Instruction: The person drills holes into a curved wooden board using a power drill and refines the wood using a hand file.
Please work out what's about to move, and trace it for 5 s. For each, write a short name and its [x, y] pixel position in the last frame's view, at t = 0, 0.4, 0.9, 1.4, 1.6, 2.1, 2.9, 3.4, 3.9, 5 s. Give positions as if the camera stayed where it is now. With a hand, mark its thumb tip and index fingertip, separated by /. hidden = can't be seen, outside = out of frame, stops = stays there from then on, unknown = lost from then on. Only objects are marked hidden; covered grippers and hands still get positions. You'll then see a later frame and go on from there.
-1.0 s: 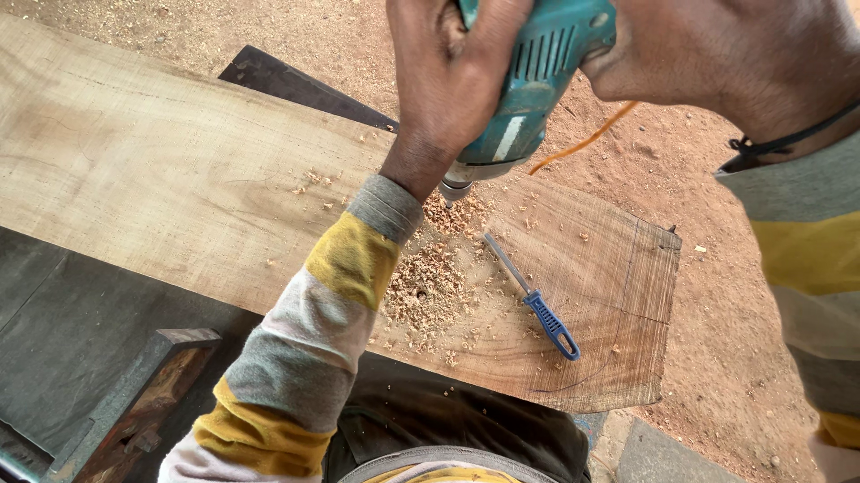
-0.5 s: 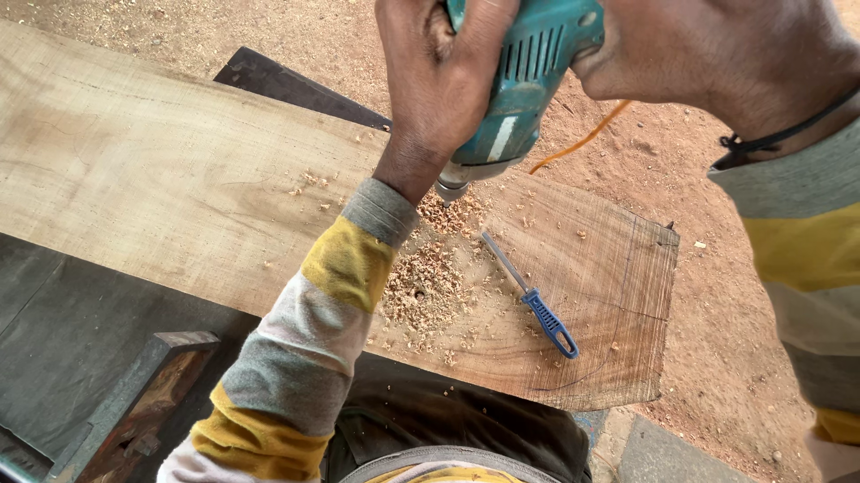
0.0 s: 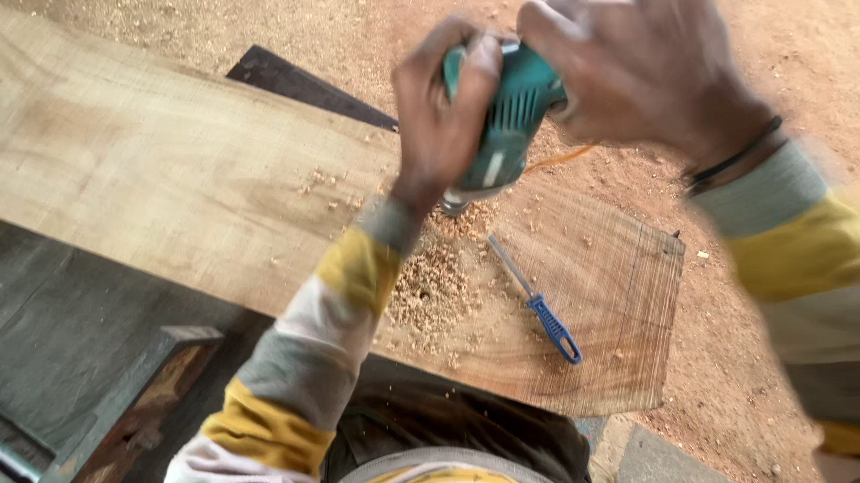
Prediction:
teal corded power drill: [500, 114] [474, 142] [476, 124] [481, 120] [479, 120] [475, 125] [462, 139] [531, 49] [560, 69] [532, 27]
left hand: [495, 43]/[500, 48] [478, 133]/[468, 103] [506, 176]/[463, 121] [511, 187]/[447, 128] [510, 189]/[445, 136] [495, 197]/[448, 133] [490, 193]/[441, 140] [528, 161]/[469, 77] [561, 152]/[515, 78] [554, 98]/[483, 49]
right hand: [539, 52]/[532, 12] [522, 94]/[508, 54] [543, 107]/[517, 42] [558, 88]/[537, 46] [554, 94]/[532, 47] [531, 102]/[514, 23] [512, 82]/[498, 47] [594, 37]/outside [634, 24]/outside outside

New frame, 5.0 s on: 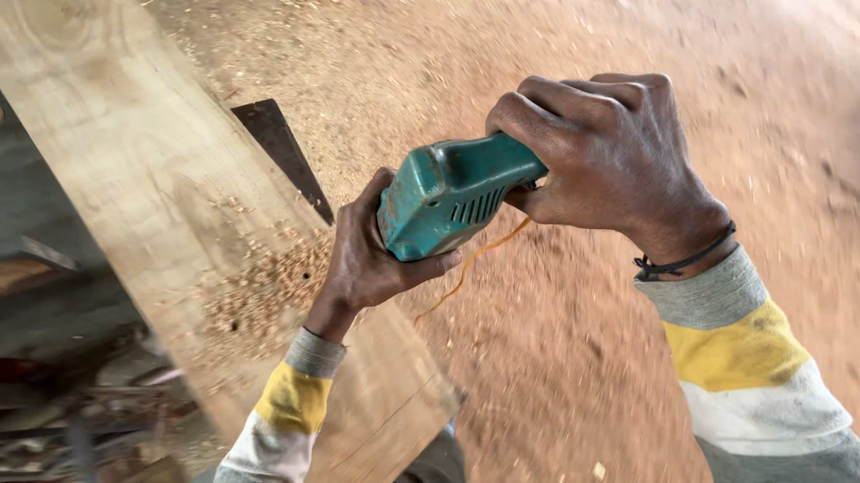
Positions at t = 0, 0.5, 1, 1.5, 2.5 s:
teal corded power drill: [447, 195] [405, 120] [247, 52] outside outside
left hand: [457, 256]/[424, 191] [436, 180]/[369, 135] [308, 102]/[226, 71] [115, 13]/outside outside
right hand: [511, 177]/[511, 131] [430, 72]/[426, 40] [256, 6]/outside outside outside

